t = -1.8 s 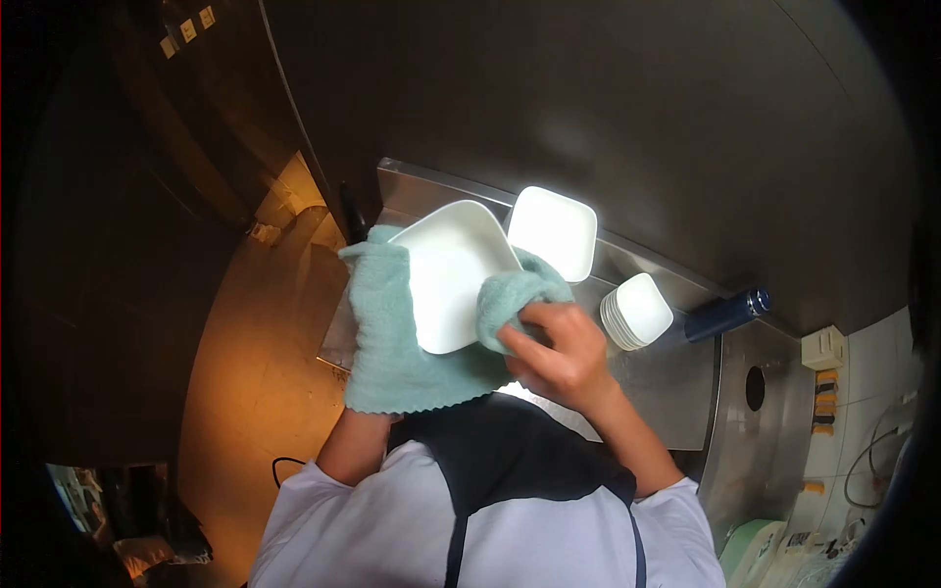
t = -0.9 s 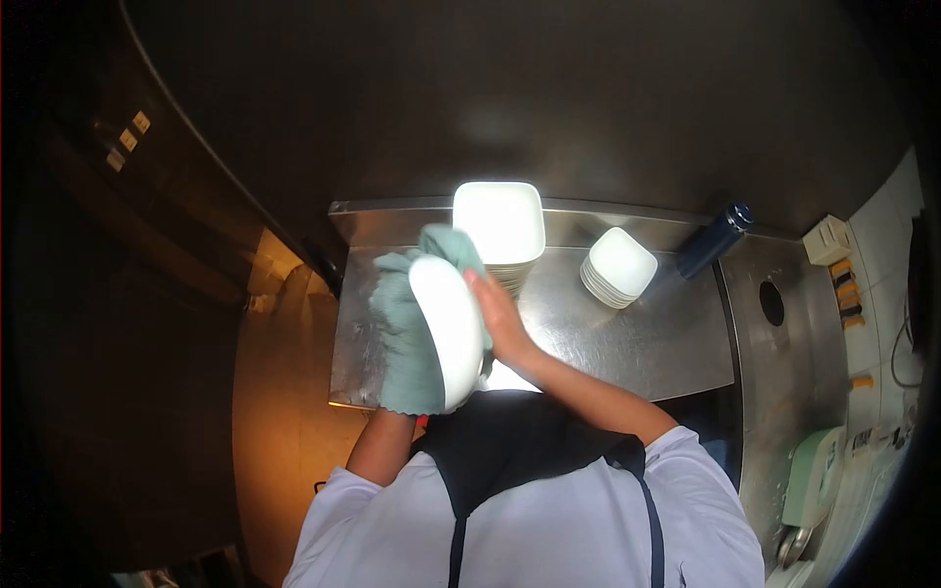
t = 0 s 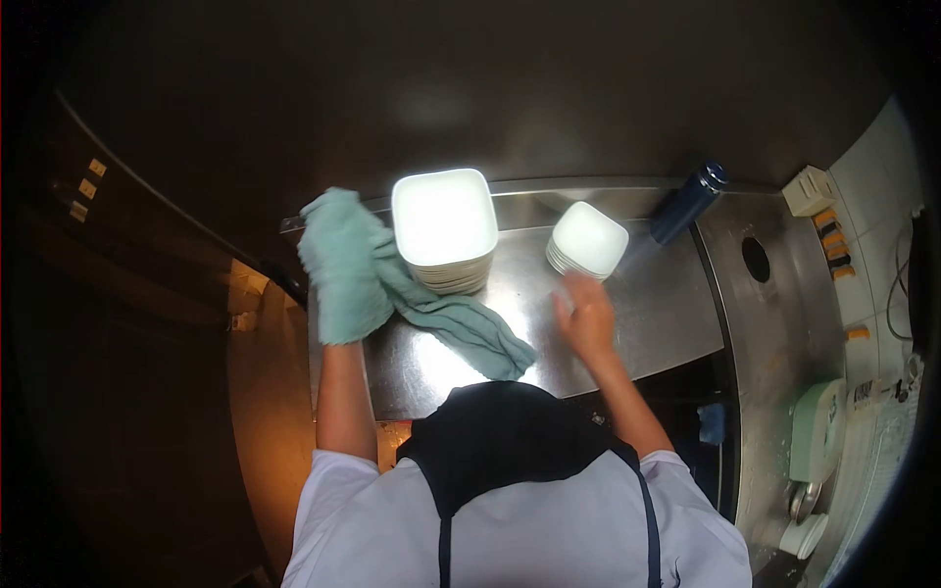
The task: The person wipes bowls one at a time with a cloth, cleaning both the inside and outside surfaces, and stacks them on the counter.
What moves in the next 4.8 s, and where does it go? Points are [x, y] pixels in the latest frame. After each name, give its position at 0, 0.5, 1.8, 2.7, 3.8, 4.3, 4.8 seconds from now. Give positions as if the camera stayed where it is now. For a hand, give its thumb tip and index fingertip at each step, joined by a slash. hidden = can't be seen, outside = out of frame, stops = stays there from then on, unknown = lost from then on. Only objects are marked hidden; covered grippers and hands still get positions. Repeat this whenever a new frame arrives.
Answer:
teal cloth: [385, 287] [394, 341] [408, 376] [447, 388] [313, 398] [422, 330] [407, 328]
white square bowl: [590, 238] [588, 234] [498, 335] [435, 315] [349, 315] [396, 346] [400, 355]
left hand: [338, 208]/[350, 228] [345, 301]/[360, 321] [522, 356]/[486, 284] [411, 366]/[403, 329] [287, 330]/[290, 309] [368, 319]/[371, 304] [392, 290]/[398, 286]
right hand: [556, 296]/[563, 280] [598, 268]/[599, 265] [552, 370]/[554, 314] [432, 358]/[422, 334] [413, 392]/[388, 365] [369, 337]/[369, 304] [382, 323]/[368, 288]

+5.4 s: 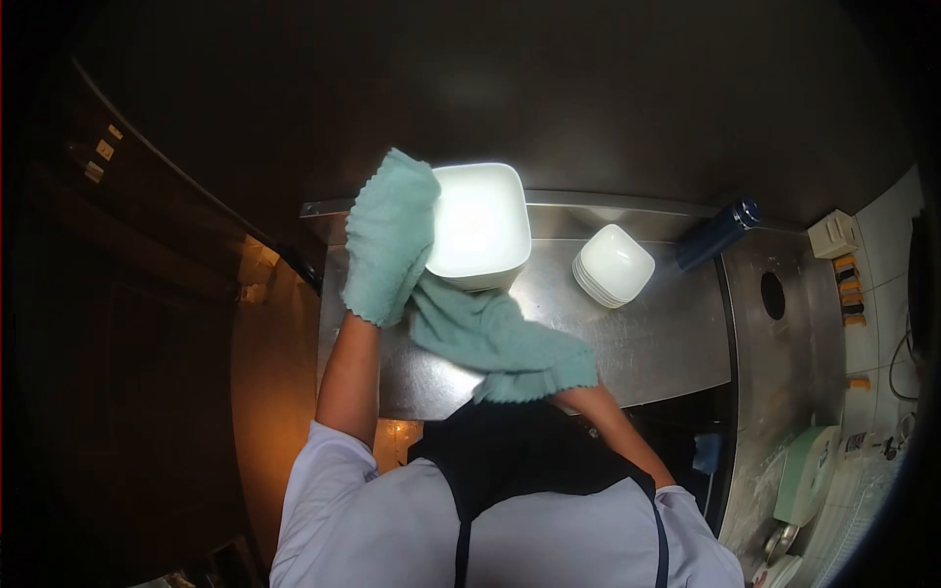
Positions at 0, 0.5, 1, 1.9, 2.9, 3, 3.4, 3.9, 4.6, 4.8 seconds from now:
teal cloth: [434, 301] [421, 276] [396, 331] [409, 390] [328, 381] [325, 388] [349, 386] [351, 385] [435, 335] [377, 319]
white square bowl: [616, 262] [616, 262] [617, 266] [506, 343] [349, 291] [336, 304] [370, 303] [371, 300] [385, 305] [427, 239]
left hand: [414, 189]/[413, 192] [432, 196]/[431, 190] [330, 247]/[350, 246] [471, 353]/[484, 329] [336, 344]/[346, 323] [324, 343]/[334, 322] [335, 329]/[343, 308] [333, 311]/[339, 292] [385, 291]/[391, 274] [384, 237]/[385, 221]
right hand: [528, 368]/[525, 342] [611, 297]/[613, 292] [612, 310]/[618, 308] [542, 409]/[530, 396] [330, 341]/[315, 300] [367, 357]/[349, 327] [401, 371]/[392, 346] [431, 368]/[406, 342] [418, 333]/[418, 309] [443, 356]/[432, 344]

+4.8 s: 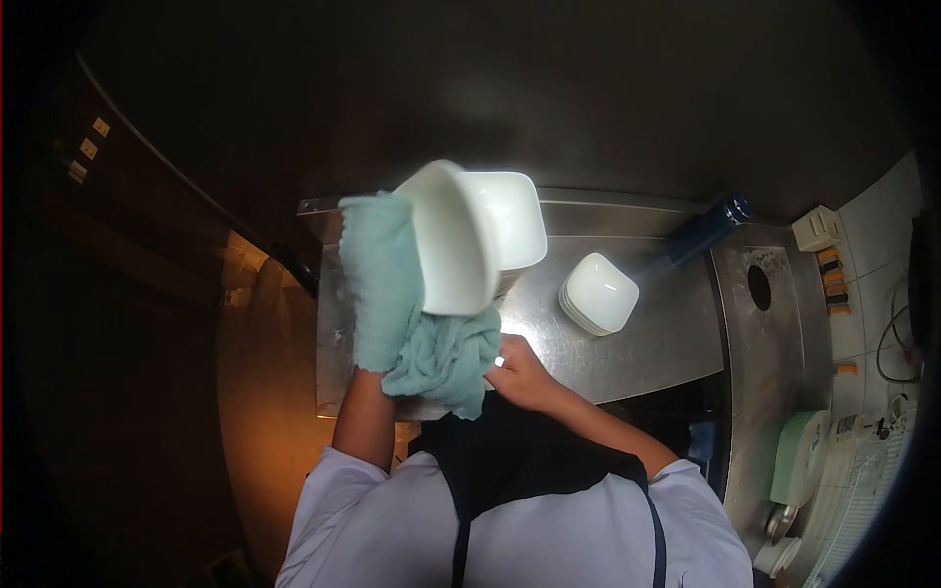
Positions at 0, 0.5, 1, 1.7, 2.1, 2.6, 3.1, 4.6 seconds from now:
teal cloth: [404, 323] [419, 274] [401, 329] [462, 350] [403, 357] [378, 381] [385, 383] [388, 330]
white square bowl: [448, 240] [494, 218] [490, 211] stops
white square bowl: [601, 291] [601, 291] [603, 290] [593, 314] [520, 333] [303, 300] [371, 321] [435, 376]
left hand: [411, 237]/[411, 220] [440, 178]/[445, 172] [352, 262]/[369, 258] [490, 302]/[498, 290] [416, 316]/[425, 299] [276, 331]/[289, 307] [370, 366]/[376, 336] [344, 335]/[356, 301]
right hand: [473, 359]/[460, 347] [521, 352]/[525, 335] [601, 325]/[604, 321] [603, 384]/[607, 373] [500, 399]/[496, 337] [530, 393]/[514, 330] [380, 330]/[361, 292] [410, 317]/[388, 298]

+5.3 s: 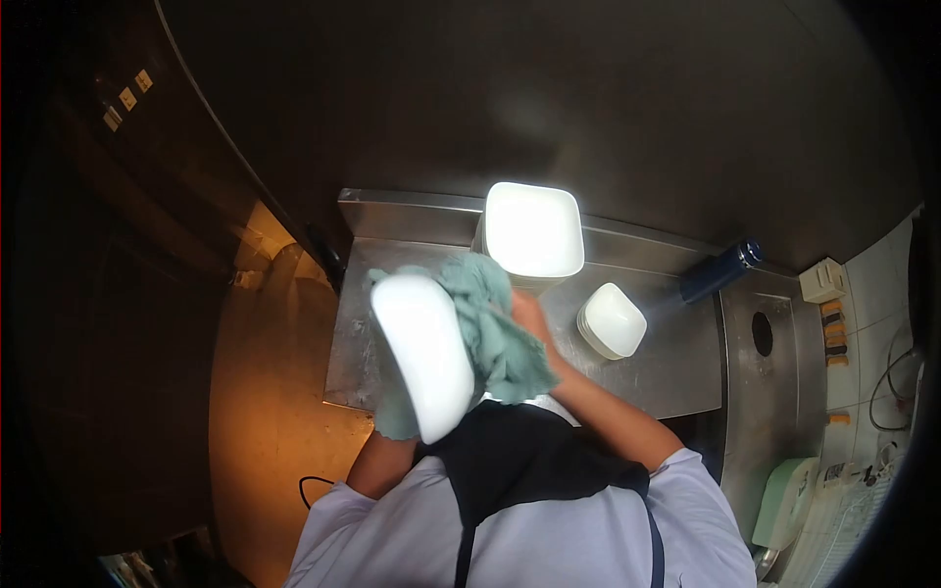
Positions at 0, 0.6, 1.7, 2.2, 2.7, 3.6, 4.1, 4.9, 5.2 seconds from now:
teal cloth: [485, 323] [525, 315] [477, 300] [489, 276] [474, 275] [448, 386] [368, 400] [363, 383] [334, 383]
white square bowl: [423, 353] [468, 289] [448, 208] [547, 227] [538, 225] stops
white square bowl: [615, 319] [615, 319] [615, 319] [615, 319] [615, 319] [505, 368] [420, 349] [445, 338] [425, 355]
left hand: [402, 306]/[414, 285] [483, 276]/[490, 266] [434, 188]/[428, 187] [524, 181]/[525, 178] [415, 152]/[440, 170] [501, 364]/[497, 339] [419, 380]/[393, 335] [412, 341]/[397, 290] [398, 344]/[351, 291]
right hand: [470, 318]/[466, 289] [515, 226]/[531, 213] [570, 368]/[551, 357] [519, 396]/[501, 383] [590, 350]/[598, 329] [559, 417]/[543, 399] [542, 237]/[549, 209] [574, 182]/[577, 168] [455, 351]/[454, 282]

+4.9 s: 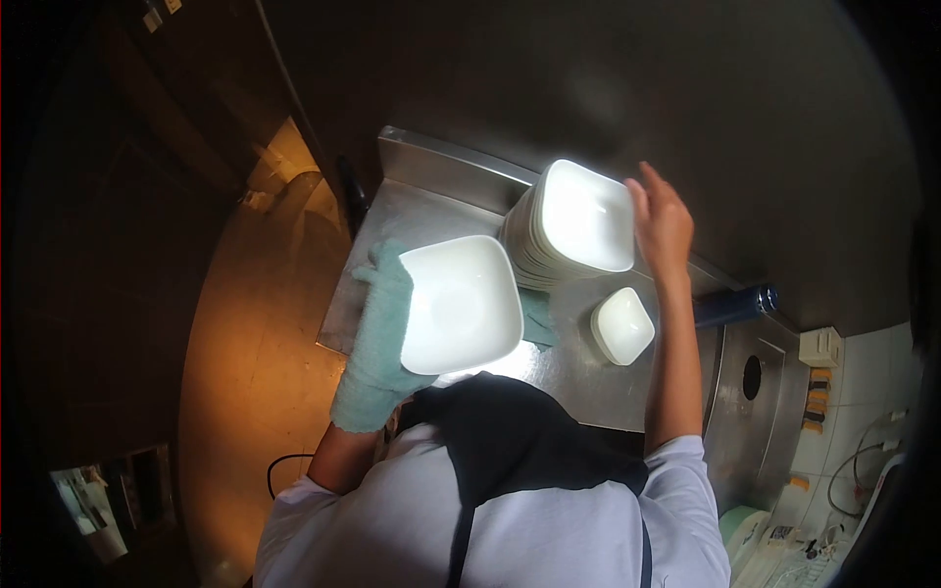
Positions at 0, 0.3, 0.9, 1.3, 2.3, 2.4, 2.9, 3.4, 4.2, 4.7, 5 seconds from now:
teal cloth: [376, 345] [345, 341] [413, 341] [391, 373] [381, 338] [384, 357] [468, 333] [448, 295] [486, 243] [524, 239] [489, 242]
white square bowl: [459, 304] [440, 320] [340, 252] [418, 264] [448, 265] [433, 257] [404, 266] [376, 275] [571, 204] [596, 219] [592, 215]
left hand: [436, 307]/[440, 251] [424, 310]/[386, 242] [305, 294]/[294, 256] [400, 327]/[392, 291] [370, 291]/[367, 265] [366, 281]/[365, 255] [441, 305]/[447, 282] [423, 288]/[430, 271] [512, 178]/[508, 162] [559, 168]/[563, 151] [544, 192]/[548, 182]
right hand: [638, 183]/[643, 170] [489, 332]/[505, 258] [571, 380]/[566, 322] [453, 326]/[442, 304] [446, 356]/[441, 341] [474, 391]/[453, 381] [495, 349]/[497, 246] [449, 394]/[459, 333] [541, 346]/[549, 331] [532, 341]/[548, 315] [502, 340]/[510, 313]

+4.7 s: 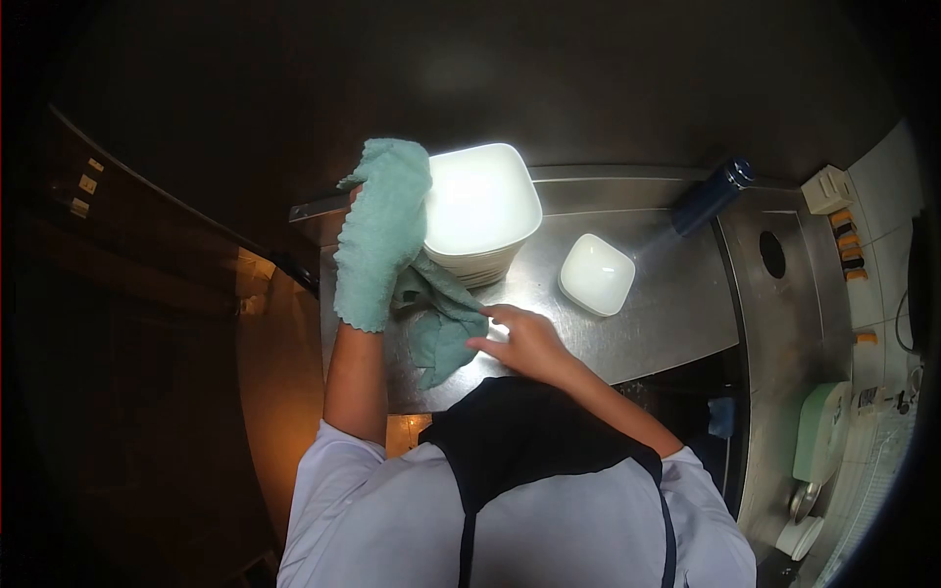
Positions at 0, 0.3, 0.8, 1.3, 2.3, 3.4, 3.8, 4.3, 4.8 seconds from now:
teal cloth: [397, 265] [398, 272] [402, 280] [381, 314] [384, 400] [338, 407] [344, 410] [333, 414] [382, 326]
white square bowl: [597, 273] [597, 273] [597, 273] [597, 273] [479, 339] [378, 299] [394, 293] [386, 300] [430, 375]
left hand: [395, 184]/[391, 165] [397, 211]/[399, 199] [412, 259]/[406, 234] [375, 246]/[373, 237] [398, 347]/[408, 331] [337, 380]/[344, 361] [336, 380]/[343, 361] [316, 385]/[320, 365] [369, 366]/[373, 344]
right hand: [473, 345]/[486, 311] [472, 347]/[470, 318] [490, 279]/[498, 265] [578, 318]/[588, 295] [514, 391]/[495, 356] [351, 370]/[355, 351] [372, 391]/[369, 371] [382, 413]/[364, 398] [348, 378]/[325, 316]

